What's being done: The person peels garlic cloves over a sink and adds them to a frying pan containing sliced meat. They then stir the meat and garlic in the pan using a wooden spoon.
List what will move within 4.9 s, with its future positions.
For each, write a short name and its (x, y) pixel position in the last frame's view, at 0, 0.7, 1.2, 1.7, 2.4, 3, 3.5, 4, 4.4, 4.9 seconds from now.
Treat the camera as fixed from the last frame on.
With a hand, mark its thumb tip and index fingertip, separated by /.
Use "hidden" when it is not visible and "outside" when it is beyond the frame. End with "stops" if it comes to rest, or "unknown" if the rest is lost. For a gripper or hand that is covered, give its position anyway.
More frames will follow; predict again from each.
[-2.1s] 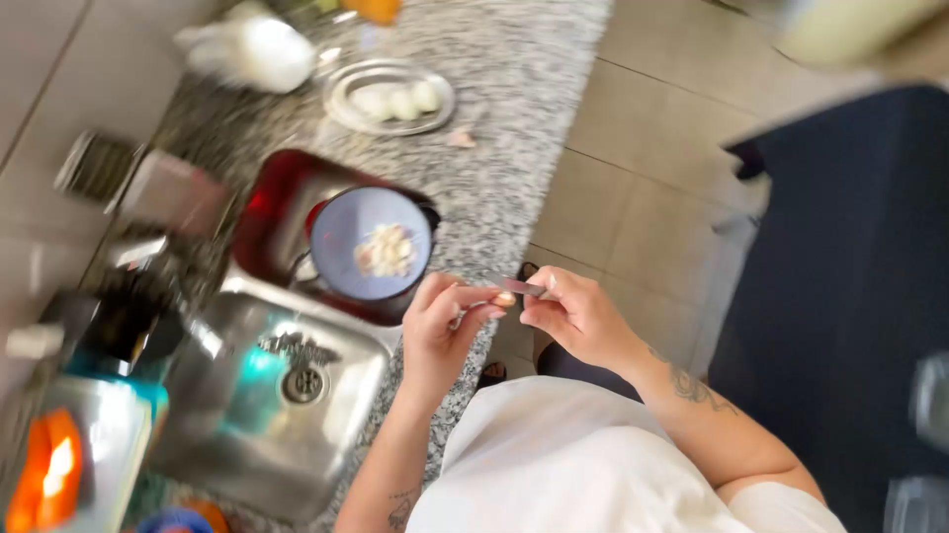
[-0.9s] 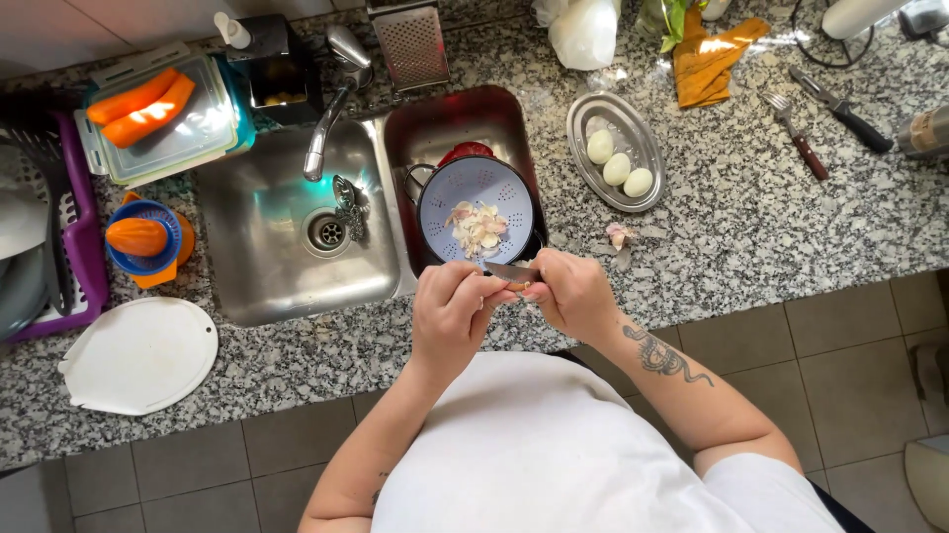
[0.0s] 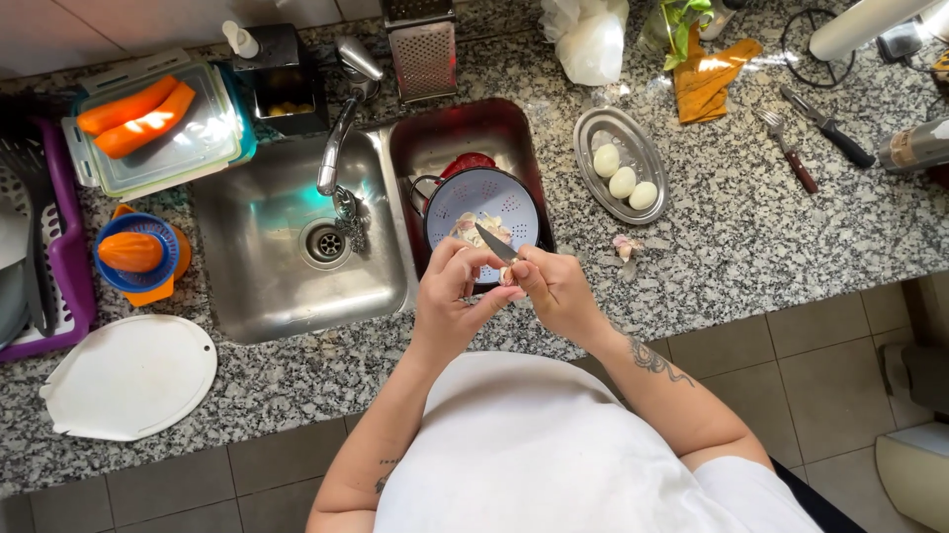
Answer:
small paring knife: (503, 249) (505, 264) (511, 270) (511, 257) (524, 208) (496, 282) (503, 297) (503, 302) (510, 281) (499, 272)
garlic clove: (507, 275) (480, 272) (483, 281) (484, 295) (478, 281) (493, 299) (502, 317) (512, 315) (508, 301) (498, 287)
left hand: (516, 284)/(500, 260) (489, 276)/(469, 262) (489, 287)/(475, 274) (471, 283)/(494, 303) (460, 278)/(482, 281) (494, 306)/(483, 284) (507, 333)/(482, 305) (515, 333)/(492, 305) (510, 306)/(500, 285) (492, 284)/(485, 272)
right hand: (516, 257)/(524, 288) (524, 275)/(526, 294) (528, 286)/(526, 302) (526, 277)/(523, 297) (515, 242)/(520, 234) (498, 304)/(517, 301) (513, 334)/(520, 313) (520, 327)/(524, 319) (533, 295)/(518, 317) (524, 271)/(535, 309)

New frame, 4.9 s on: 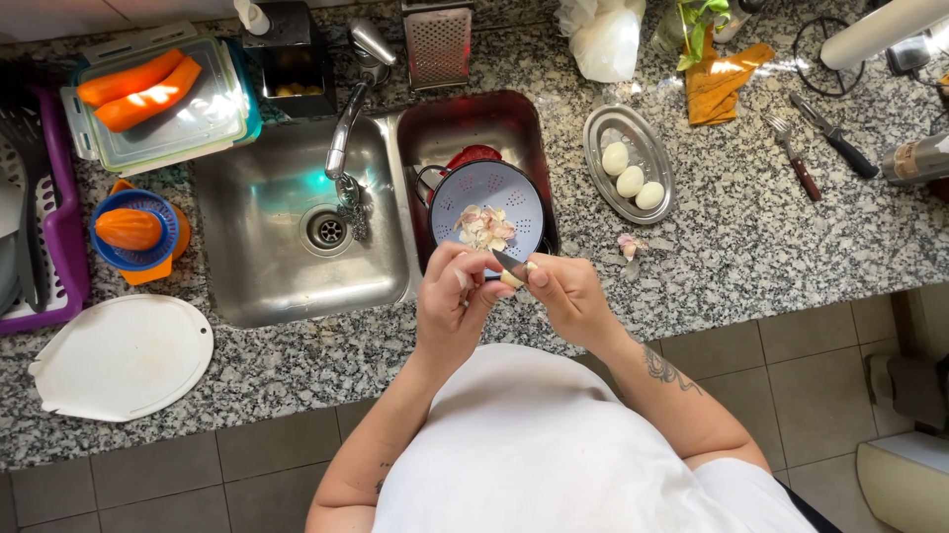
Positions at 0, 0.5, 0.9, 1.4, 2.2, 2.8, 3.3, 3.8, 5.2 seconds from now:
small paring knife: (512, 265) (519, 252) (514, 260) (507, 270) (502, 268) (540, 202) (504, 265) (523, 245) (510, 256)
left hand: (505, 276)/(499, 264) (508, 286)/(500, 273) (506, 288)/(502, 276) (512, 294)/(502, 284) (507, 280)/(498, 270) (492, 274)/(497, 266) (504, 284)/(495, 275) (504, 280)/(501, 271) (498, 279)/(497, 258)
right hand: (539, 265)/(545, 304) (563, 249)/(546, 289) (517, 296)/(529, 289) (518, 297)/(530, 298) (521, 280)/(530, 302) (526, 237)/(541, 226) (516, 286)/(520, 294) (543, 270)/(519, 291) (507, 289)/(527, 281)

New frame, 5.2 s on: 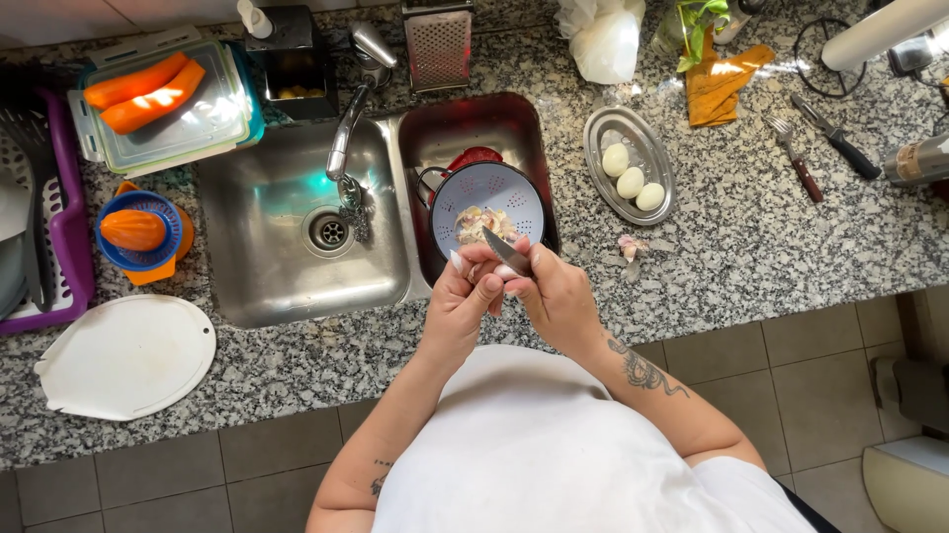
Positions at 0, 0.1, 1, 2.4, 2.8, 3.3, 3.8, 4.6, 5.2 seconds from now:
small paring knife: (509, 253) (509, 251) (504, 195) (501, 212) (497, 224) (500, 220) (499, 219) (496, 201) (490, 200)
garlic clove: (503, 274) (504, 272) (498, 210) (502, 235) (497, 240) (503, 243) (498, 232) (497, 221) (494, 217)
left hand: (496, 277)/(496, 256) (500, 279)/(499, 258) (504, 214)/(499, 195) (494, 230)/(499, 221) (505, 230)/(507, 224) (499, 241)/(495, 237) (498, 234)/(498, 233) (505, 228)/(501, 216) (493, 220)/(499, 213)
right hand: (505, 285)/(525, 278) (514, 279)/(521, 270) (517, 211)/(527, 222) (501, 250)/(528, 238) (504, 248)/(529, 245) (514, 235)/(533, 247) (505, 240)/(526, 241) (512, 212)/(536, 244) (504, 213)/(538, 239)

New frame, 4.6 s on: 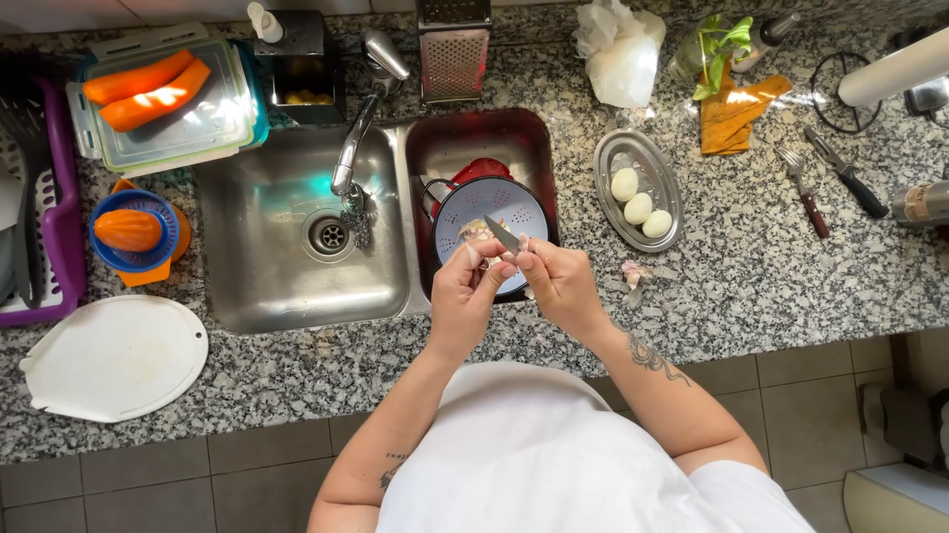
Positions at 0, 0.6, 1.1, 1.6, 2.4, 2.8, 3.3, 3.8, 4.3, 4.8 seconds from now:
small paring knife: (506, 237) (499, 235) (505, 233) (504, 235) (510, 232) (510, 246) (508, 251) (496, 255) (528, 239) (506, 256)
garlic clove: (506, 258) (502, 252) (505, 253) (500, 251) (492, 254) (501, 262) (500, 271) (498, 273) (478, 261) (502, 268)
left hand: (513, 265)/(509, 253) (501, 255)/(507, 248) (508, 259)/(514, 248) (506, 257)/(504, 242) (482, 255)/(498, 237) (485, 262)/(497, 254) (499, 277)/(500, 260) (503, 282)/(497, 261) (463, 269)/(484, 253) (492, 271)/(506, 261)
right hand: (522, 251)/(543, 283) (513, 250)/(545, 275) (519, 241)/(532, 276) (520, 246)/(545, 277) (514, 253)/(529, 270) (509, 261)/(526, 278) (511, 271)/(535, 283) (512, 264)/(527, 293) (532, 252)/(547, 283) (508, 274)/(528, 275)

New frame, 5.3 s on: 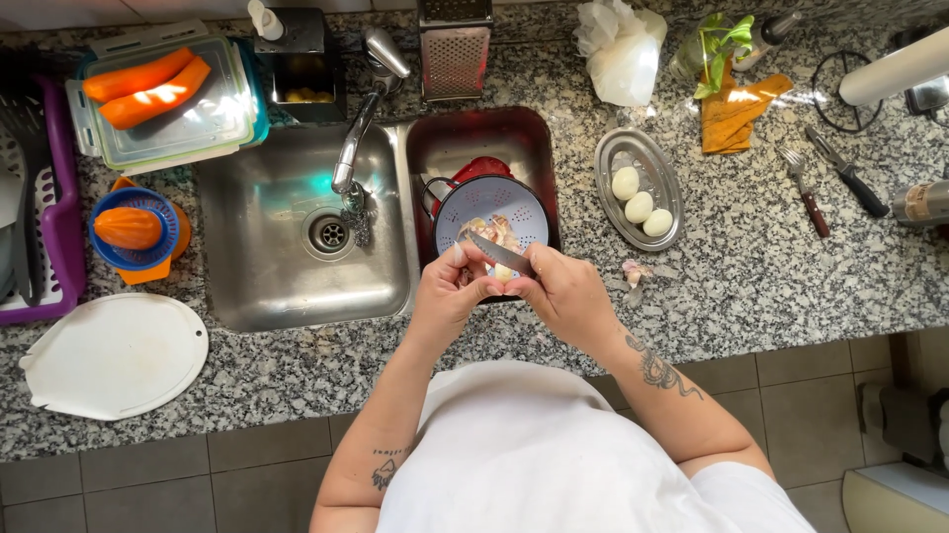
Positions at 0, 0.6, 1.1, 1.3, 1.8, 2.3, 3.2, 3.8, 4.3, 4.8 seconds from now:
small paring knife: (501, 255) (506, 251) (506, 250) (499, 253) (525, 239) (480, 185) (376, 78) (378, 48) (379, 205) (343, 205)
garlic clove: (503, 272) (505, 269) (508, 268) (505, 269) (494, 254) (430, 236) (356, 203) (360, 202) (376, 218) (353, 221)
chrome faucet handle: (389, 55) (389, 55) (389, 55) (389, 55) (389, 55) (389, 55) (379, 45) (371, 44) stops
left hand: (504, 284)/(494, 264) (511, 280)/(498, 262) (511, 279)/(499, 260) (511, 274)/(501, 259) (483, 254)/(497, 244) (417, 236)/(445, 230) (347, 201)/(371, 199) (355, 206)/(369, 199) (365, 214)/(384, 219) (344, 219)/(359, 228)
right hand: (510, 285)/(533, 281) (513, 278)/(535, 277) (514, 276)/(534, 279) (516, 277)/(533, 281) (541, 250)/(539, 291) (497, 201)/(482, 173) (415, 65)/(371, 27) (385, 89)/(377, 18) (377, 218)/(404, 222) (344, 213)/(375, 221)

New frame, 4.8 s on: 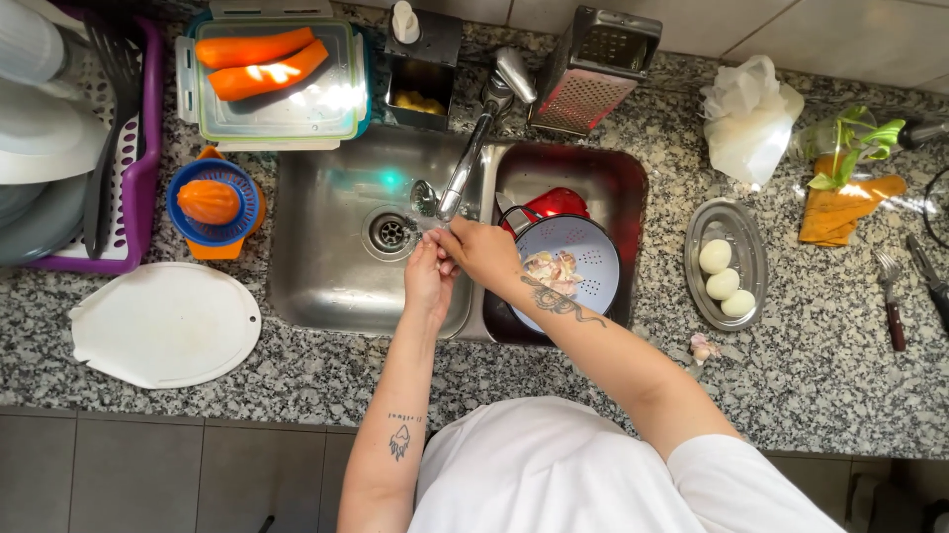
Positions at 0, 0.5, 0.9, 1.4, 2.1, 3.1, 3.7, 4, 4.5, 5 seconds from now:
small paring knife: (434, 225) (474, 221) (522, 239) (496, 133) (718, 409) outside outside outside outside outside
garlic clove: (433, 237) (438, 225) (457, 240) (448, 266) hidden outside outside outside outside hidden
chrome faucet handle: (515, 76) (515, 76) (515, 76) (517, 76) (479, 52) hidden hidden hidden hidden hidden
left hand: (424, 233)/(438, 246) (424, 222)/(442, 228) (451, 237)/(459, 248) (434, 263)/(457, 269) (422, 261)/(406, 260) outside outside outside outside outside
right hand: (435, 234)/(460, 246) (476, 234)/(486, 228) (530, 262)/(532, 250) (534, 139)/(522, 98) (714, 424)/(699, 426) outside outside outside outside outside

